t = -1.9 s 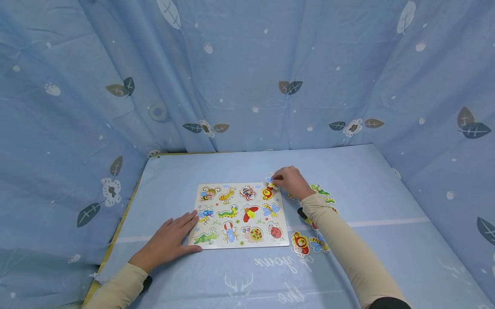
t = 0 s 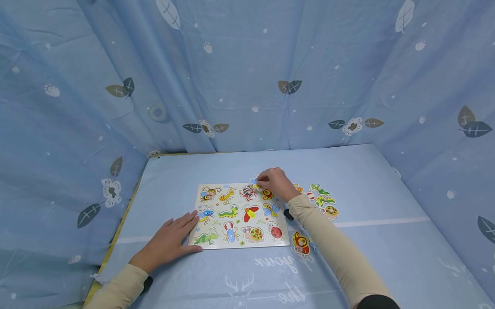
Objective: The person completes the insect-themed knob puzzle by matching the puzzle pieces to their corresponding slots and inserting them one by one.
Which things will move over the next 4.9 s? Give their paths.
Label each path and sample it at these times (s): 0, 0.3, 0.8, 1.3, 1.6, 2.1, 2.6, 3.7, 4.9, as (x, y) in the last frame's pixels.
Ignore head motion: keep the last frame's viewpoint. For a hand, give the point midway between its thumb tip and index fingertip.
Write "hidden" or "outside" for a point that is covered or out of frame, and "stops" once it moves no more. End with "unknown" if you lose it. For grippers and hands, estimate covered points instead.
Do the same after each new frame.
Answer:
blue-winged fly puzzle piece: (256, 185) (252, 186) (246, 188) (241, 190) (237, 193) (230, 196) (224, 200) (210, 210) (204, 215)
right hand: (254, 183) (251, 184) (244, 186) (238, 189) (234, 191) (228, 196) (221, 199) (208, 209) (201, 215)

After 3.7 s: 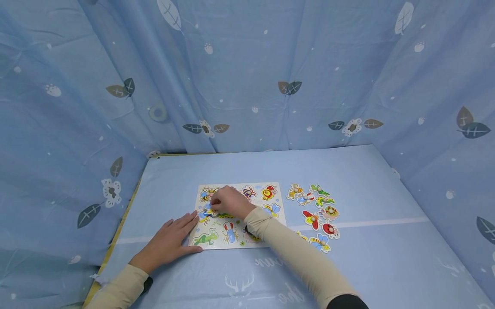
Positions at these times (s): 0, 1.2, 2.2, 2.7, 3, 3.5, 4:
right hand: (208, 209) (201, 215) (200, 217) (200, 218) (201, 217) (230, 199) (279, 190)

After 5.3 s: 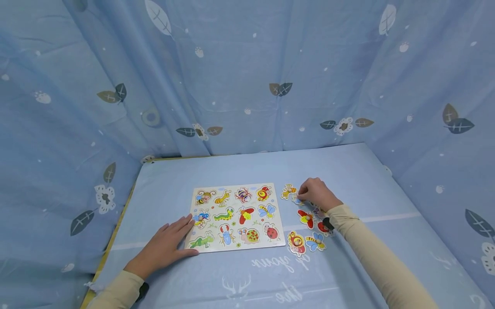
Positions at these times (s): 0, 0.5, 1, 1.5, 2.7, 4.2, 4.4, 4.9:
blue stag beetle puzzle piece: (300, 200) (294, 197) (281, 198) (275, 200) (267, 205) (255, 210) (252, 212) (245, 215)
right hand: (295, 198) (289, 196) (276, 196) (270, 197) (262, 201) (247, 209) (245, 210) (239, 213)

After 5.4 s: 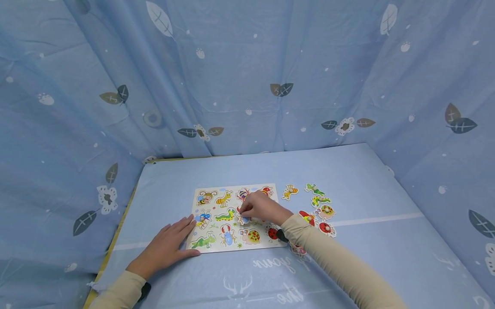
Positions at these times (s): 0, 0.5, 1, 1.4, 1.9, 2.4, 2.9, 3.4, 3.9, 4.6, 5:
blue stag beetle puzzle piece: (243, 218) (239, 222) (235, 226) (232, 229) (229, 233) stops
right hand: (237, 216) (233, 219) (228, 224) (225, 227) (222, 231) (221, 236) (221, 239) (221, 239) (224, 236) (280, 210) (302, 219)

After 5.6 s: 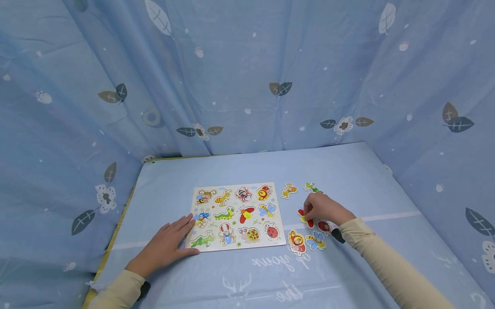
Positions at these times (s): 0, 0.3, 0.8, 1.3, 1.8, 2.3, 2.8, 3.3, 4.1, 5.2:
red-winged yellow insect puzzle piece: (306, 217) (303, 216) (292, 211) (282, 210) (273, 209) (267, 210) (261, 211) (255, 213) (248, 215) (245, 216)
right hand: (303, 219) (300, 217) (290, 212) (280, 210) (271, 209) (265, 209) (259, 210) (252, 211) (244, 214) (241, 215)

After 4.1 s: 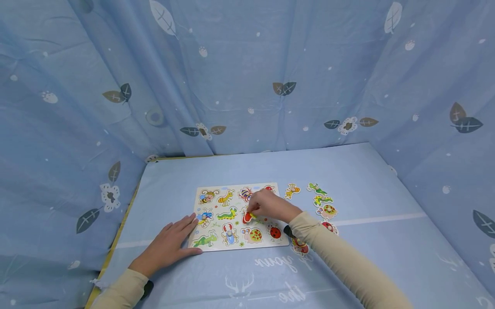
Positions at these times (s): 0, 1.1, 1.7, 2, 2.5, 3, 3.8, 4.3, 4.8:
right hand: (247, 214) (244, 215) (244, 215) (243, 215) (242, 215) (243, 214) (243, 215) (253, 210) (294, 195)

